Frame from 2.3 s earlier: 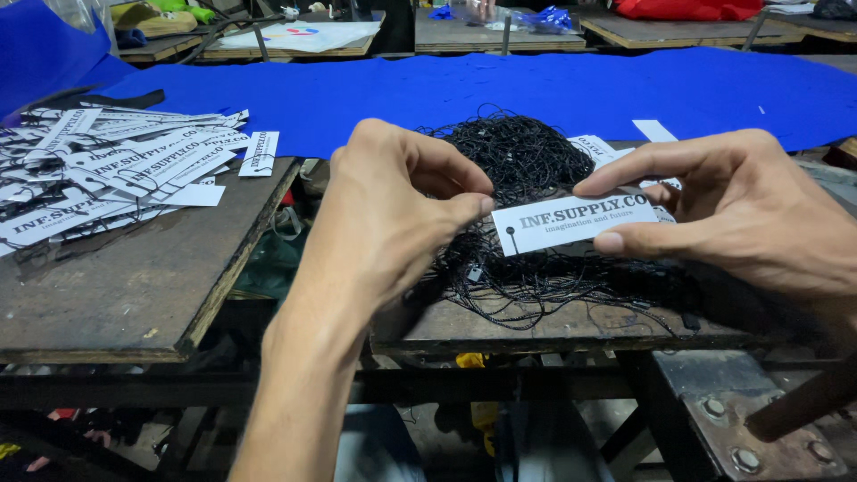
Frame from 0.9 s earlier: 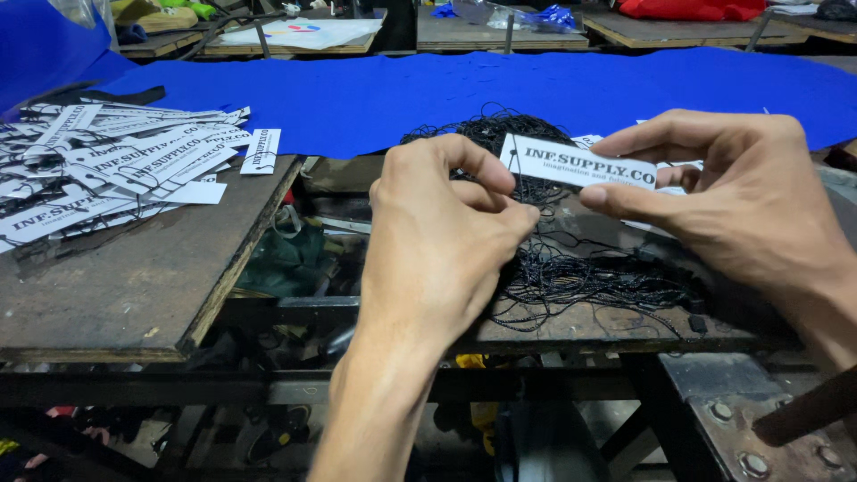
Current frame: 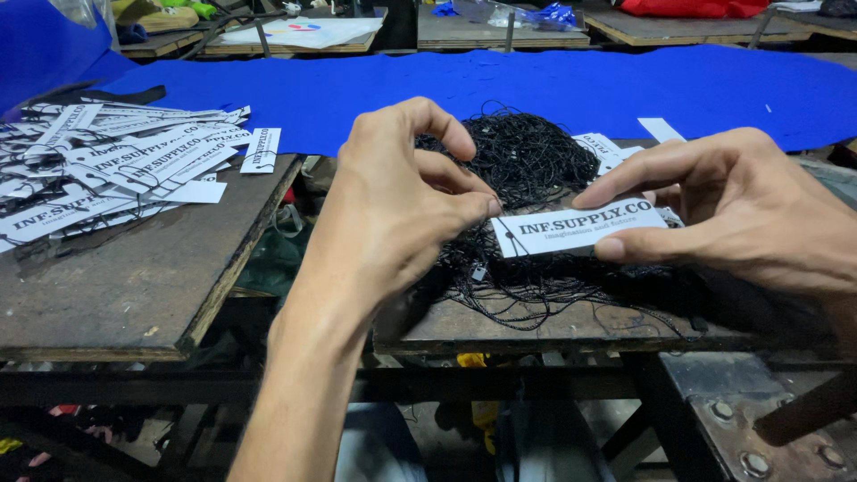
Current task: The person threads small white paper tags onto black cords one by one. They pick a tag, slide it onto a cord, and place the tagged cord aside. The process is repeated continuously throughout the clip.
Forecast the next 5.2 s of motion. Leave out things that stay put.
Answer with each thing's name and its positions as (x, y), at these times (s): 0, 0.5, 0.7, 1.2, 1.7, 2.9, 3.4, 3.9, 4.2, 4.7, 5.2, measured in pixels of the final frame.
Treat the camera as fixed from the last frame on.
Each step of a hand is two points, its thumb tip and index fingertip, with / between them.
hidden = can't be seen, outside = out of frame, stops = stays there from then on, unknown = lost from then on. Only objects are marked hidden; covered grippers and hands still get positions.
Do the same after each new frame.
white printed paper tag: (577, 226) (573, 209) (570, 193) (579, 153) (577, 165) (138, 158) (135, 156) stops
black cord: (508, 233) (503, 226) (508, 190) (522, 162) (509, 162) hidden hidden hidden hidden hidden hidden
black cord: hidden hidden hidden hidden hidden hidden hidden hidden (517, 232) (550, 173) (530, 185)
left hand: (494, 206)/(472, 165) (472, 191)/(494, 164) (490, 201)/(504, 166) (527, 205)/(500, 172) (502, 168)/(525, 143) (187, 212)/(149, 217) (198, 201)/(155, 192) (303, 193)/(273, 188) (366, 203)/(341, 213) (535, 188)/(538, 156) (452, 148)/(487, 142)
right hand: (601, 256)/(578, 216) (584, 246)/(576, 187) (578, 231)/(583, 174) (576, 192)/(593, 152) (581, 198)/(574, 160) (601, 168)/(602, 150) (640, 172)/(635, 163) (562, 220)/(552, 227) (521, 233)/(518, 244) (557, 165)/(554, 176) (579, 159)/(574, 192)

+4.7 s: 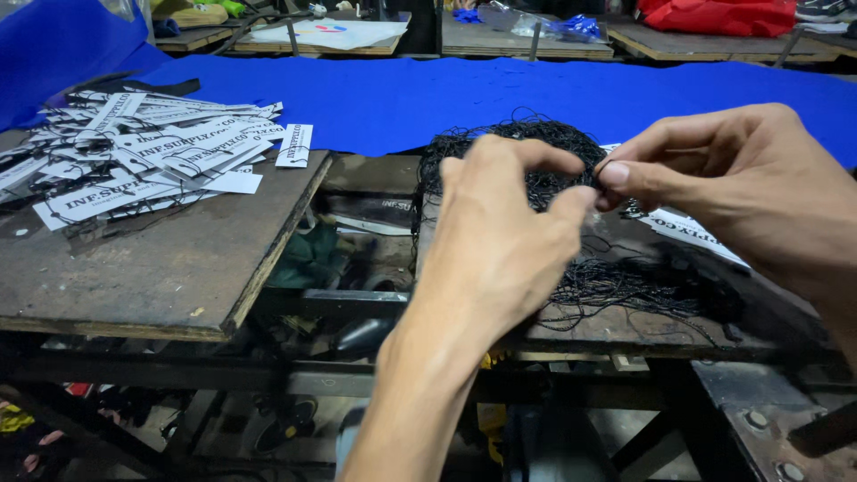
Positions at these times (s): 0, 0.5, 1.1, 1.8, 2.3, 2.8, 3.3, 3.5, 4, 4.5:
white printed paper tag: hidden hidden hidden hidden hidden (685, 183) (685, 183) (683, 189) (698, 196) (705, 197)
black cord: (593, 181) (574, 192) (539, 175) (598, 202) (606, 213) (627, 198) (616, 194) stops
left hand: (584, 194)/(582, 164) (503, 152)/(536, 148) (408, 157)/(437, 156) (586, 208)/(594, 189) (604, 211)/(623, 164) (611, 192)/(632, 193) (601, 194)/(618, 187) stops
right hand: (602, 174)/(596, 185) (623, 169)/(616, 201) (657, 153)/(656, 171) (610, 199)/(612, 209) (610, 214)/(616, 226) (688, 197)/(691, 181) (703, 206)/(709, 200) (703, 211)/(713, 210) (704, 217)/(720, 195) (717, 203)/(735, 195)

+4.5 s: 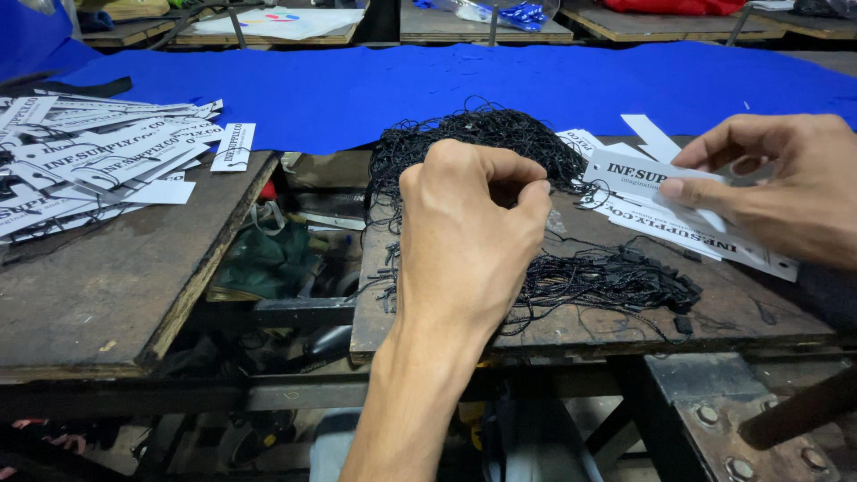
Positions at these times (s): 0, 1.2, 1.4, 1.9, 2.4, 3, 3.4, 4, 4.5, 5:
white printed paper tag: (652, 183) (565, 164) (568, 161) (580, 161) (582, 177) (575, 173) (572, 177) (569, 168) (576, 159) (571, 161)
black cord: (549, 183) hidden hidden (532, 136) (519, 146) (504, 157) (478, 138) (500, 162) (512, 167) (504, 173)
left hand: (533, 184)/(550, 180) (503, 147)/(530, 149) (515, 151)/(544, 158) (528, 140)/(542, 142) (556, 148)/(545, 165) (486, 126)/(506, 201) (447, 60)/(488, 82) (488, 162)/(492, 173) (507, 185)/(512, 206) (486, 202)/(500, 229)
right hand: (665, 188)/(683, 179) (594, 170)/(578, 160) (597, 195)/(580, 162) (593, 193)/(586, 159) (579, 212)/(583, 168) (582, 210)/(590, 155) (575, 218)/(583, 165) (576, 212)/(581, 162) (578, 197)/(587, 152) (574, 197)/(583, 152)

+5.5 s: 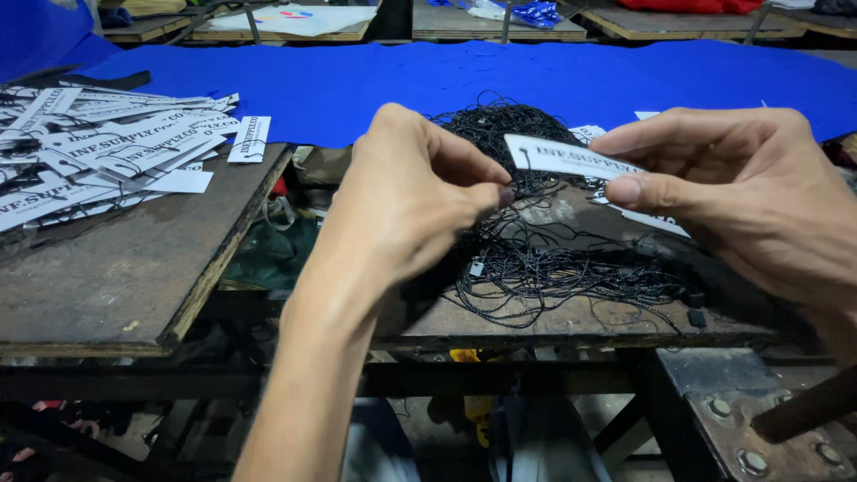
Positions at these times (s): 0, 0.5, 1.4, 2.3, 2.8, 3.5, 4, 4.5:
white printed paper tag: (578, 161) (569, 202) (562, 150) (570, 126) (549, 184) (552, 198) (566, 157) (569, 137)
black cord: (522, 171) (503, 201) (499, 141) (516, 140) (494, 190) (501, 168) (507, 152) (511, 133)
left hand: (501, 199)/(511, 188) (488, 167)/(503, 178) (479, 166)/(494, 176) (509, 176)/(512, 179) (479, 174)/(489, 172) (468, 179)/(498, 49) (484, 176)/(439, 87) (499, 167)/(428, 100)
right hand: (610, 194)/(592, 155) (579, 235)/(567, 186) (558, 188)/(576, 138) (594, 155)/(591, 121) (576, 207)/(558, 165) (554, 231)/(549, 178) (560, 195)/(577, 137) (568, 174)/(590, 121)

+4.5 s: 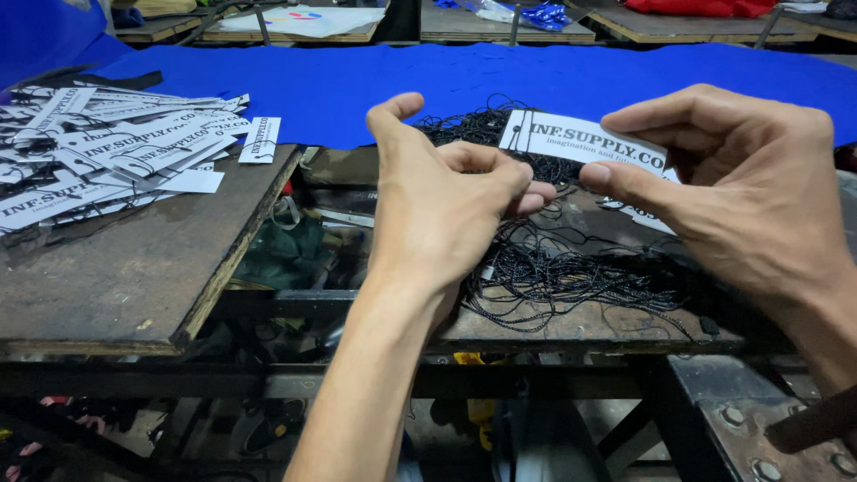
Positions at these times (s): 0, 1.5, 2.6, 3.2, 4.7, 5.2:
white printed paper tag: (584, 143) (347, 132) hidden (95, 146) stops
left hand: (510, 172)/(440, 104) (315, 166)/(305, 127) (98, 166)/(103, 140) (361, 155)/(384, 143) (471, 169)/(487, 191) (473, 170)/(487, 169)
right hand: (580, 179)/(603, 126) (634, 159)/(642, 122) (664, 157)/(668, 146) (662, 178)/(689, 160) (642, 174)/(674, 156) (665, 193)/(677, 162)

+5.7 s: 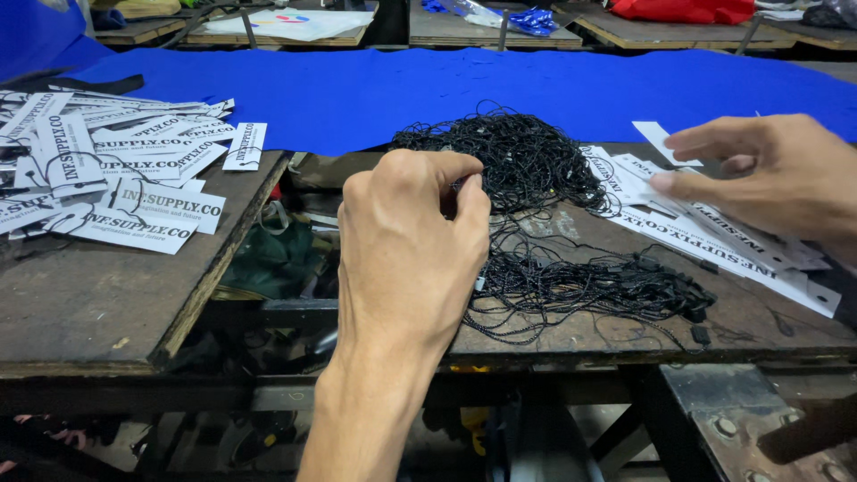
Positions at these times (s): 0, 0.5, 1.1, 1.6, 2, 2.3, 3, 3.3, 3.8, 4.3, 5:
white printed paper tag: (666, 186) (682, 176) (691, 181) hidden hidden hidden hidden hidden hidden hidden hidden
black cord: hidden hidden hidden hidden hidden hidden hidden hidden (481, 281) (508, 233) (576, 181)
left hand: (466, 181)/(480, 178) (467, 184)/(481, 177) (465, 185)/(480, 172) (440, 190)/(458, 177) (447, 196)/(463, 185) (445, 192)/(462, 177) (451, 264)/(479, 222) (548, 301)/(493, 244) (495, 288)/(463, 291) (492, 231)/(484, 252) (566, 229)/(528, 162)
right hand: (647, 184)/(662, 146) (680, 185)/(661, 158) (649, 194)/(650, 184) (650, 207)/(648, 194) (646, 201)/(643, 190) (634, 212)/(635, 209) (650, 222)/(636, 212) (608, 302)/(579, 235) (592, 234)/(577, 228) (531, 248)/(517, 215) (577, 177)/(570, 161)

